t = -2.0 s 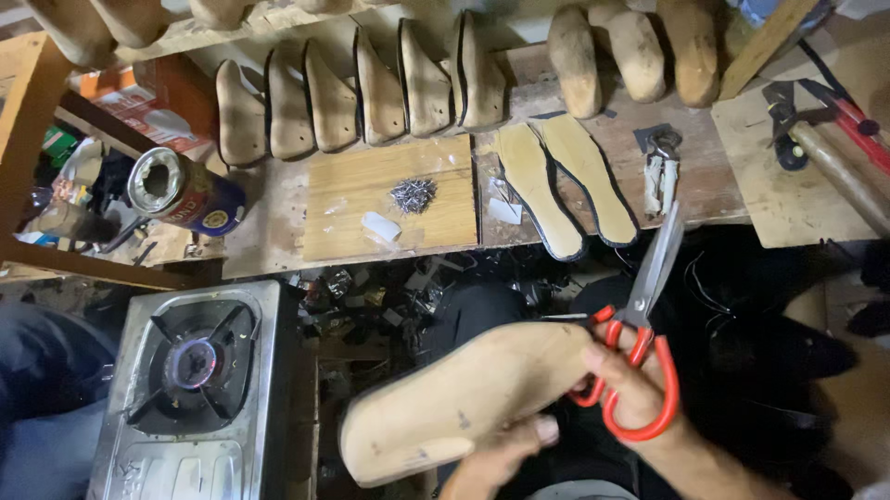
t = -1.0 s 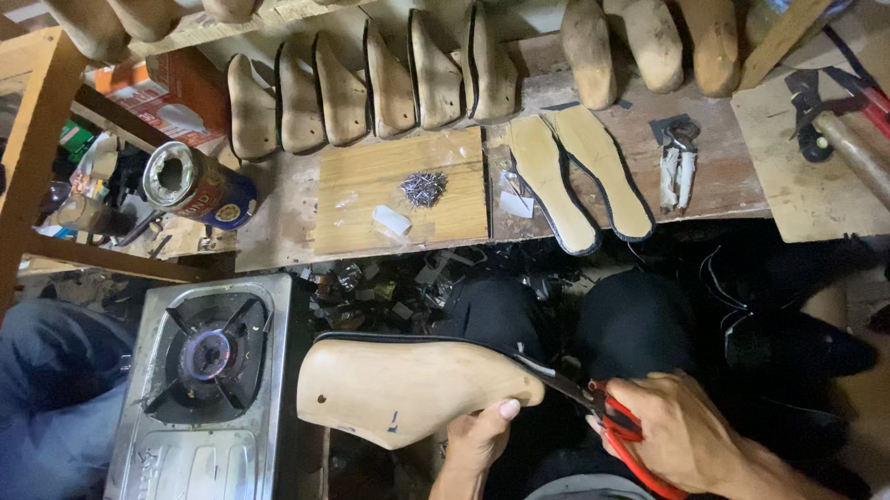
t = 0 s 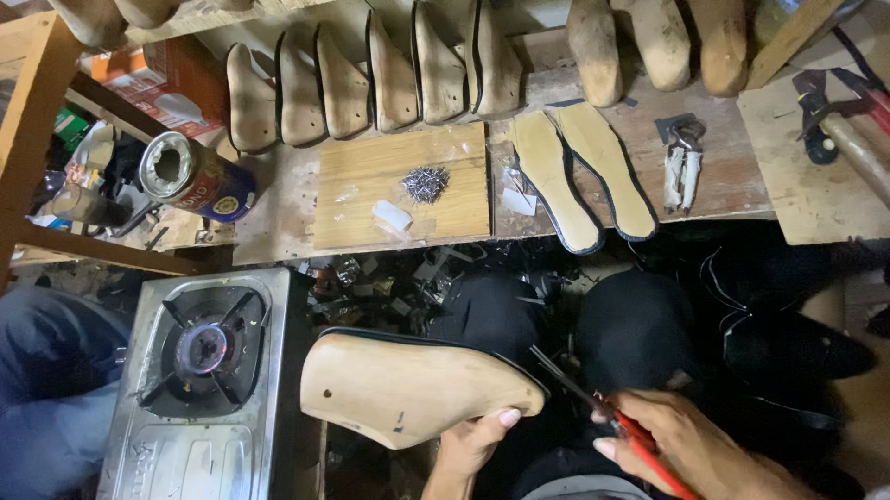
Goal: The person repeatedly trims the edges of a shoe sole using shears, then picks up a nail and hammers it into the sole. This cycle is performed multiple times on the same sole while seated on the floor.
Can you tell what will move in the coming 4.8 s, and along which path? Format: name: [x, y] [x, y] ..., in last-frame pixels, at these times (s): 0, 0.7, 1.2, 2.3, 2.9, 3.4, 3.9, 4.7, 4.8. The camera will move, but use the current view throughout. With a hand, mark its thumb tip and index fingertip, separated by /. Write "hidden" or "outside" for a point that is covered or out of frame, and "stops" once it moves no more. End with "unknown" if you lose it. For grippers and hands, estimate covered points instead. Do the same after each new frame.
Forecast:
red-handled shears: [612, 415] [688, 344] [616, 384] [700, 258] [776, 174] stops
wooden shoe last with insole: [417, 387] [556, 379] [505, 416] [509, 418] [517, 338] [557, 215] [545, 54] [543, 62] [543, 62]
wooden shoe last: [594, 51] [594, 51] [594, 51] [594, 51] [594, 51] [594, 51] [594, 51] [596, 40] [613, 50]
left hand: [512, 416]/[506, 388] [468, 371]/[472, 344] [520, 379]/[521, 361] [519, 367]/[521, 354] [463, 266]/[470, 269] [466, 266]/[468, 247] [548, 310]/[545, 307] stops
right hand: [606, 448]/[605, 416] [665, 349]/[639, 343] [616, 411]/[617, 369] [679, 278]/[719, 275] [606, 372]/[597, 314] [621, 242]/[611, 215] [575, 67]/[578, 56] [614, 70]/[633, 57] [630, 57]/[650, 75]

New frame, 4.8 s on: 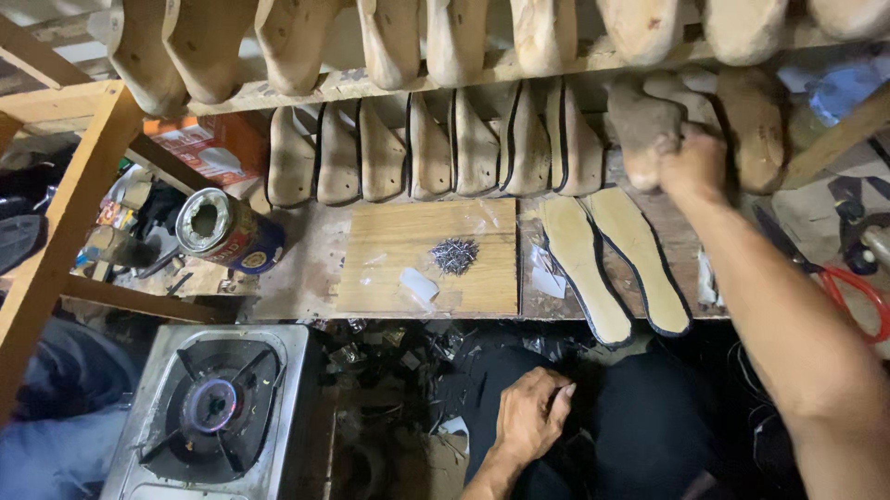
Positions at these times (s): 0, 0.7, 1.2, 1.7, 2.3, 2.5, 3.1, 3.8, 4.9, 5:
wooden shoe last: [642, 133] [609, 412] [615, 443] [542, 423] [601, 435] [605, 438] [576, 418] [591, 409] [598, 417] [601, 416]
tan insole with black edging: [638, 258] [631, 253] [642, 335] [654, 436] [608, 435] [608, 435] [586, 443] [599, 424] [603, 419] [606, 418]
left hand: [569, 390]/[564, 387] [544, 456]/[558, 388] [549, 427]/[582, 402] [537, 443]/[524, 381] [536, 440]/[525, 381] [538, 442]/[525, 380] [507, 423]/[502, 398] [527, 407]/[521, 385] [551, 396]/[542, 377] [552, 394]/[544, 377]
right hand: [657, 138]/[676, 155] [680, 331]/[652, 283] [765, 381]/[792, 385] [621, 452]/[604, 426] [564, 446]/[562, 421] [566, 443]/[566, 422] [663, 437]/[672, 393] [664, 414]/[665, 398] [483, 255]/[472, 250] [489, 250]/[474, 242]

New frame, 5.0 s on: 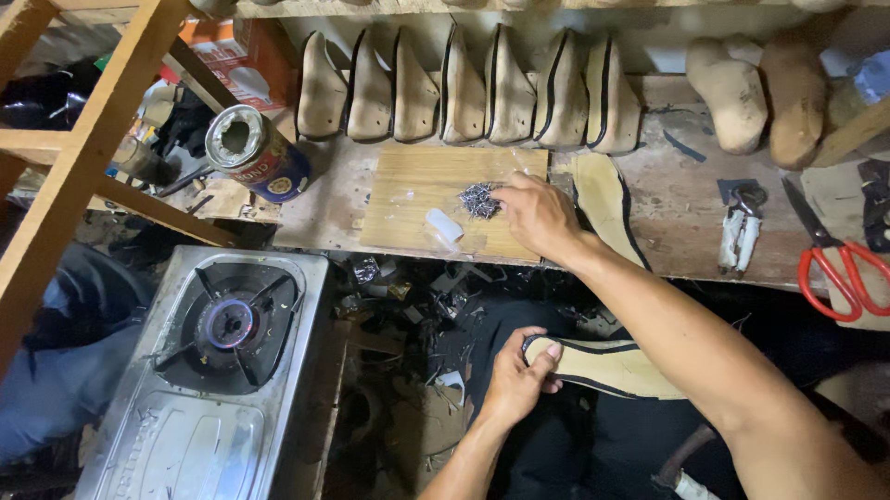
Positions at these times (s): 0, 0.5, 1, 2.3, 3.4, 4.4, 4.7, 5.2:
wooden shoe last: [605, 367] [606, 366] [608, 366] [610, 366] [608, 367] [613, 369] [640, 366] [646, 365]
tan insole with black edging: [609, 369] [610, 369] [615, 369] [614, 369] [615, 369] [625, 370] [657, 363] [661, 363]
right hand: [511, 204]/[496, 195] [534, 203]/[509, 196] [521, 199]/[521, 189] [519, 190]/[522, 192] [517, 192]/[512, 180] [534, 341]/[537, 338] [532, 342]/[539, 337] [526, 349]/[532, 343]

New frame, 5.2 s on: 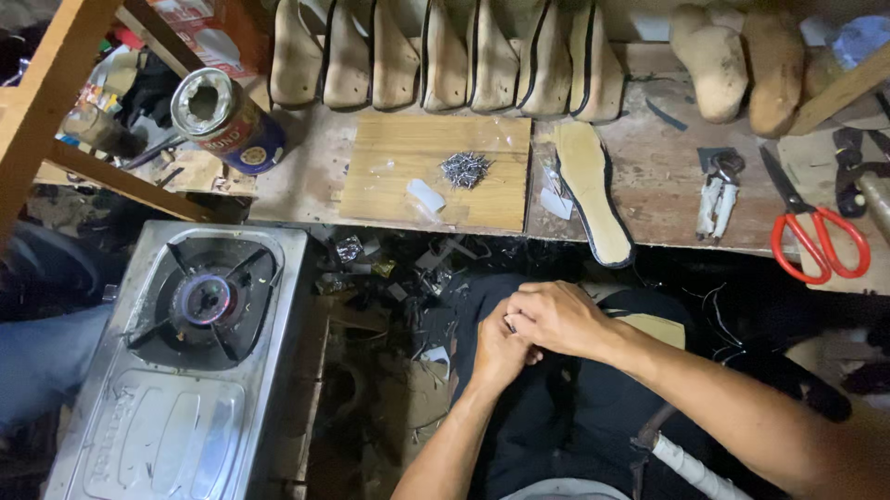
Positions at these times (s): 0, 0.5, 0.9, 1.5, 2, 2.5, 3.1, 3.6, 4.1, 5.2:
wooden shoe last: [626, 333] [594, 335] [594, 337] [581, 334] [591, 338] [625, 356] [583, 413] [553, 386] [560, 384] [578, 394]
tan insole with black edging: [640, 331] [596, 336] [601, 337] [581, 335] [593, 339] [625, 375] [581, 420] [554, 387] [561, 384] [578, 394]
hammer with white-wrapped handle: [681, 462] [666, 449] [620, 392] [607, 364] [639, 422] [671, 473] stops
left hand: [535, 323]/[533, 314] [537, 314]/[527, 298] [536, 316]/[526, 299] [538, 318]/[530, 305] [531, 320]/[522, 303] [543, 380]/[532, 355] [582, 411]/[577, 362] [539, 341]/[546, 331] [547, 341]/[550, 330] [594, 354]/[592, 335]
right hand: [510, 320]/[515, 314] [652, 480]/[646, 421] [615, 427]/[609, 390] [604, 392]/[596, 344] [656, 464]/[657, 426] [673, 386]/[674, 354] [593, 420]/[598, 369] [559, 247]/[561, 222] [508, 191]/[498, 181] [602, 344]/[601, 338]

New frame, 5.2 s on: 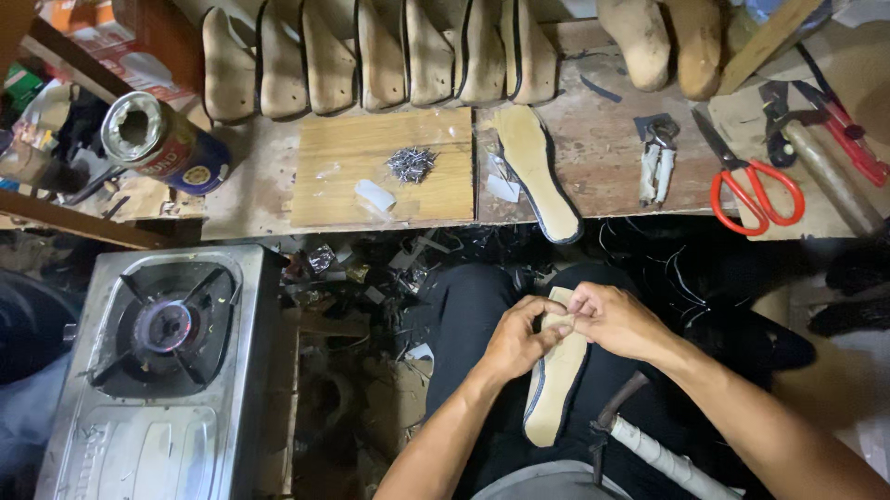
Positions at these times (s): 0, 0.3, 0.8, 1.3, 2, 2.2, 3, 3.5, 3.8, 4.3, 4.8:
red-handled shears: [743, 172] [743, 172] [743, 172] [743, 172] [743, 172] [743, 172] [726, 178] [633, 342] [581, 361] [579, 370] [576, 370]
wooden shoe last: [555, 372] [556, 372] [552, 368] [550, 369] [548, 371] [549, 368] [510, 385] [511, 370] [519, 373] [521, 387] [516, 389]
tan insole with black edging: [555, 372] [556, 372] [552, 368] [550, 369] [548, 371] [550, 368] [500, 310] [481, 274] [491, 276] [492, 305] [493, 314]
hammer with white-wrapped handle: [647, 447] [647, 447] [647, 447] [641, 415] [612, 381] [620, 413] [708, 418] stops
left hand: [566, 331]/[563, 312] [564, 333]/[567, 320] [558, 332]/[561, 326] [558, 332]/[557, 326] [559, 334]/[555, 325] [555, 331]/[551, 304] [508, 336]/[512, 325] [476, 299]/[487, 287] [483, 302]/[498, 288] [483, 331]/[499, 313] [491, 340]/[505, 323]
right hand: [574, 320]/[574, 314] [576, 322]/[572, 313] [582, 347]/[585, 341] [620, 432]/[628, 390] [619, 414]/[619, 380] [622, 453]/[615, 412] [733, 220]/[748, 179] [604, 369]/[624, 355] [571, 382]/[581, 348] [572, 391]/[591, 380] [562, 383]/[590, 382]

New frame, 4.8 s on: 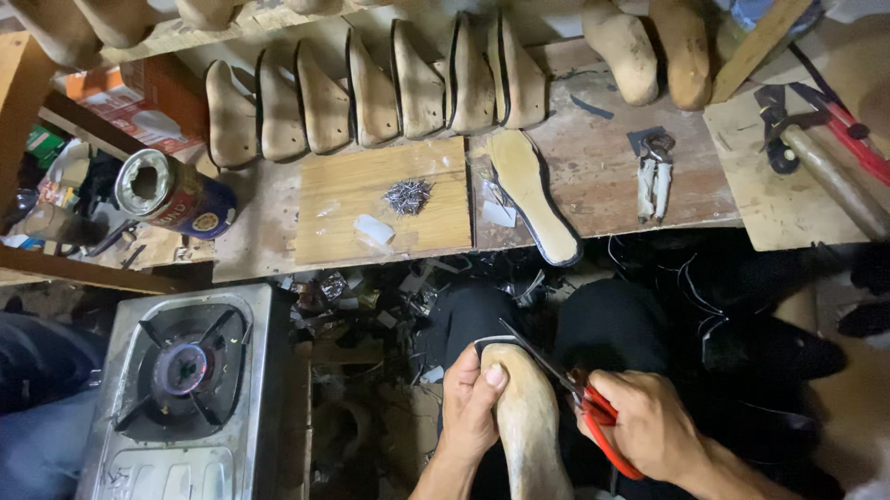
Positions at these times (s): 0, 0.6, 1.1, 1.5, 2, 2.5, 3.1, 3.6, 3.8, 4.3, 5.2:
red-handled shears: [583, 397] [628, 312] [584, 342] [582, 384] [591, 405] [585, 404] [704, 301] [615, 370] [590, 376] [609, 392] [763, 176]
wooden shoe last: [526, 417] [482, 401] [436, 365] [414, 380] [410, 395] [418, 394] [576, 367] [480, 409] [498, 421] [502, 437] [501, 373]
tan insole with black edging: [498, 340] [460, 337] [434, 335] [416, 333] [419, 347] [426, 346] [593, 320] [465, 329] [513, 348] [525, 370] [445, 297]
left hand: [497, 367]/[511, 348] [523, 401]/[524, 355] [520, 372]/[510, 347] [502, 398]/[490, 360] [497, 422]/[488, 381] [503, 423]/[495, 385] [506, 407]/[483, 349] [468, 358]/[472, 342] [518, 386]/[523, 363] [537, 409]/[541, 390] [459, 314]/[461, 307]
right hand: [573, 407]/[603, 405] [589, 333]/[575, 335] [562, 366]/[565, 362] [578, 416]/[586, 378] [595, 427]/[611, 410] [587, 429]/[599, 415] [671, 312]/[642, 305] [599, 396]/[611, 373] [591, 405]/[588, 360] [614, 404]/[627, 387] [676, 231]/[692, 207]

